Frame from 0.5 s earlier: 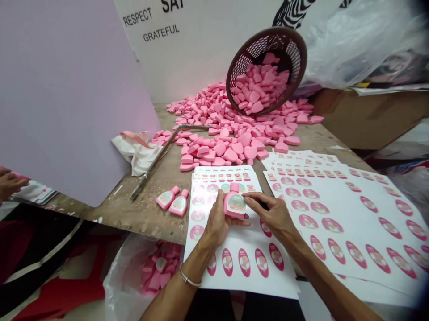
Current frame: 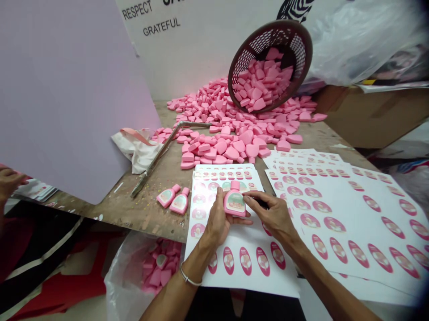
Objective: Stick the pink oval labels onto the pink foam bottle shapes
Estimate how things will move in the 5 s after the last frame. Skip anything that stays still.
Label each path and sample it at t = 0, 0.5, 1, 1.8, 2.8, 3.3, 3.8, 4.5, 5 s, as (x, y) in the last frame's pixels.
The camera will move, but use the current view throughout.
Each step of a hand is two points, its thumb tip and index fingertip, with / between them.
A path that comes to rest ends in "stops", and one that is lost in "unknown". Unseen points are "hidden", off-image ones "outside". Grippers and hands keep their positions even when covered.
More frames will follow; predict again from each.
pink foam bottle: (235, 202) (235, 205) (172, 200) (165, 203) stops
pink foam bottle: (166, 197) (166, 197) (161, 185) (159, 182) stops
pink foam bottle: (180, 202) (180, 202) (175, 191) (173, 188) stops
small black tweezers: (259, 202) (248, 192) (254, 157) (244, 192) (247, 196) (247, 196) (241, 201) (251, 195) (250, 203)
rounded green and pink label: (235, 202) (235, 202) (206, 202) (164, 202) stops
rounded green and pink label: hidden hidden hidden (240, 185) (224, 197) (223, 197) (223, 197) (230, 198) (227, 204)
left hand: (222, 185)/(239, 188) (230, 195)/(237, 199) (176, 197)/(171, 190) (230, 193)/(224, 195) (210, 186)/(227, 192) (210, 186)/(228, 190) (214, 187)/(224, 188) (210, 188)/(233, 194) (212, 188)/(233, 190)
right hand: (244, 198)/(243, 197) (233, 200)/(242, 180) (250, 154)/(257, 158) (240, 191)/(241, 193) (232, 193)/(230, 191) (231, 192)/(230, 192) (229, 203)/(226, 194) (236, 196)/(240, 201) (232, 200)/(237, 207)

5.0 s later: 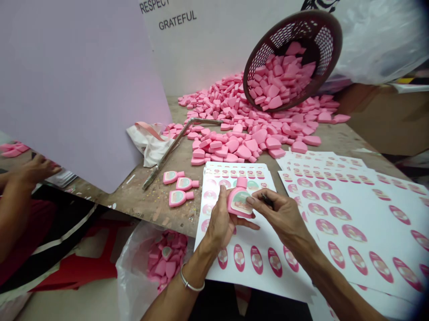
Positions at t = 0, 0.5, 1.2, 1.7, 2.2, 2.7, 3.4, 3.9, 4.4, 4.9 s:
pink foam bottle: (240, 201) (239, 199) (247, 210) (187, 205) (185, 208) stops
pink foam bottle: hidden hidden hidden hidden hidden (224, 198) (233, 186) (232, 187) (229, 186) (233, 193)
small black tweezers: (267, 202) (266, 202) (260, 199) (258, 159) (253, 154) (256, 184) (253, 185) (254, 183) (263, 181) (260, 195)
rounded green and pink label: (242, 202) (242, 200) (248, 207) (188, 204) (185, 207) stops
rounded green and pink label: hidden hidden (240, 182) (240, 182) (240, 182) (240, 182) (240, 182) (240, 182) (244, 179) (236, 194)
left hand: (227, 185)/(247, 188) (245, 196)/(248, 192) (240, 197)/(258, 201) (182, 194)/(187, 200) (217, 179)/(218, 170) (232, 192)/(231, 194) (241, 183)/(237, 183) (240, 181)/(237, 182) (233, 176)/(233, 179) (219, 177)/(241, 186)
right hand: (248, 199)/(252, 206) (248, 198)/(251, 204) (241, 205)/(246, 182) (253, 159)/(257, 159) (251, 156)/(252, 156) (251, 180)/(250, 185) (249, 182)/(250, 186) (249, 181)/(251, 184) (251, 179)/(257, 181) (245, 192)/(241, 189)

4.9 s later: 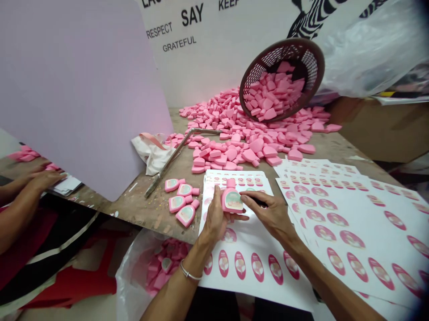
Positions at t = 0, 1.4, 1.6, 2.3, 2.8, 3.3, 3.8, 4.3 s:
pink foam bottle: (232, 199) (197, 198) (190, 194) (185, 200) stops
small black tweezers: (257, 201) (249, 168) (242, 163) (269, 186) (267, 189) (267, 188) (284, 185) (273, 199)
rounded green and pink label: (234, 200) hidden (190, 194) (183, 198) stops
rounded green and pink label: (252, 193) (252, 193) (252, 193) (252, 193) (252, 193) (252, 193) (260, 182) (245, 196)
left hand: (219, 184)/(239, 192) (205, 196)/(204, 198) (192, 192)/(186, 187) (253, 186)/(248, 191) (254, 183)/(249, 188) (254, 184)/(250, 187) (249, 180)/(248, 185) (233, 182)/(253, 190)
right hand: (243, 198)/(240, 195) (242, 170)/(245, 166) (235, 164)/(240, 164) (263, 184)/(262, 185) (263, 188)/(262, 189) (260, 188)/(261, 189) (269, 180)/(270, 184) (256, 193)/(253, 191)

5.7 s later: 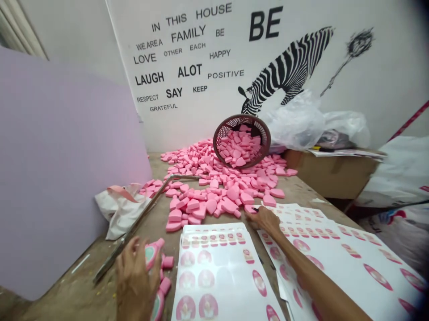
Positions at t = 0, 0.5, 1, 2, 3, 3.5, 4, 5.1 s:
pink foam bottle: (152, 272) (153, 302) stops
pink foam bottle: (250, 210) (219, 271) (204, 278) (221, 314) (239, 315) (237, 313) (238, 315) outside
small black tweezers: (255, 210) (263, 274) (276, 289) (398, 283) (267, 308) (283, 319) outside (256, 273)
white sheet of oval labels: (225, 296) (225, 296) outside (350, 299) (343, 305) stops
rounded green and pink label: hidden hidden hidden outside outside (251, 315) (241, 317) outside
left hand: (160, 250)/(154, 241) (223, 260)/(223, 261) (211, 268)/(212, 273) (230, 299)/(227, 302) (243, 302)/(245, 303) (218, 294)/(240, 294) (216, 291)/(240, 290) (225, 320)/(223, 311)
right hand: (246, 210)/(256, 213) (249, 270)/(246, 267) (264, 287)/(274, 284) (367, 276)/(383, 280) (257, 304)/(264, 308) (265, 308)/(259, 297) (253, 314)/(247, 304) (238, 285)/(246, 260)

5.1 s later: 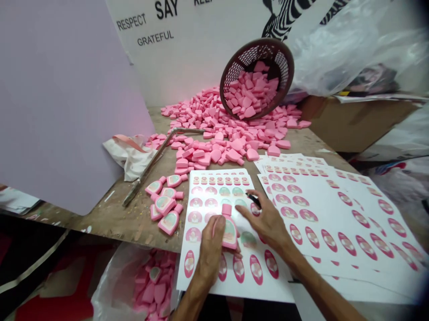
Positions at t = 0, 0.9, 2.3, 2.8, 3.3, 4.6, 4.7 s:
pink foam bottle: (227, 230) (180, 202) stops
pink foam bottle: hidden (238, 241) (238, 241) (237, 241) (236, 238) (237, 245) (221, 240)
small black tweezers: (253, 199) (257, 208) (265, 236) (271, 238) (271, 243) (247, 223) (248, 204)
rounded green and pink label: (229, 231) (181, 200) stops
rounded green and pink label: (248, 239) (248, 239) (248, 239) (253, 239) (244, 246) (236, 243) (221, 242)
left hand: (226, 223)/(225, 220) (249, 232)/(250, 235) (248, 236)/(243, 234) (248, 236)/(244, 232) (223, 224)/(238, 226) unknown
right hand: (238, 206)/(246, 192) (251, 222)/(243, 213) (261, 232)/(261, 234) (257, 235)/(263, 236) (255, 238)/(250, 233) (234, 239)/(242, 207) (233, 216)/(240, 196)

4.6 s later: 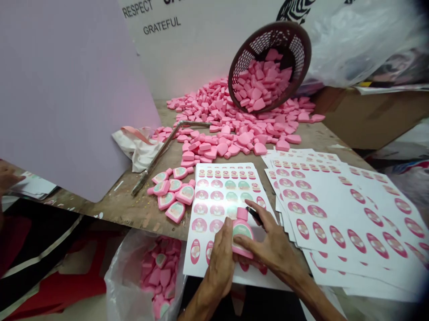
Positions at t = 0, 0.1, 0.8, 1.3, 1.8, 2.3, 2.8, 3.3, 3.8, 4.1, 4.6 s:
pink foam bottle: (242, 235) (226, 231) (153, 183) (148, 179) stops
pink foam bottle: hidden hidden (186, 161) (210, 192) (251, 241) (224, 218) stops
small black tweezers: (254, 215) (255, 197) hidden hidden (293, 235) (257, 213) (250, 209) (247, 208) (257, 212) (251, 216) (250, 216)
rounded green and pink label: (242, 233) (227, 231) hidden hidden hidden hidden hidden hidden hidden hidden hidden
rounded green and pink label: hidden hidden hidden hidden (249, 208) (249, 208) (249, 208) (249, 208) (233, 215) (227, 221) (226, 220)
right hand: (240, 229)/(249, 199) (239, 208)/(246, 189) (188, 157)/(190, 155) (218, 207)/(219, 219) (283, 232)/(282, 231) (251, 211)/(251, 211) (245, 207)/(246, 209) (241, 207)/(245, 208) (242, 209)/(240, 203) (237, 214)/(233, 208) (236, 214)/(233, 208)

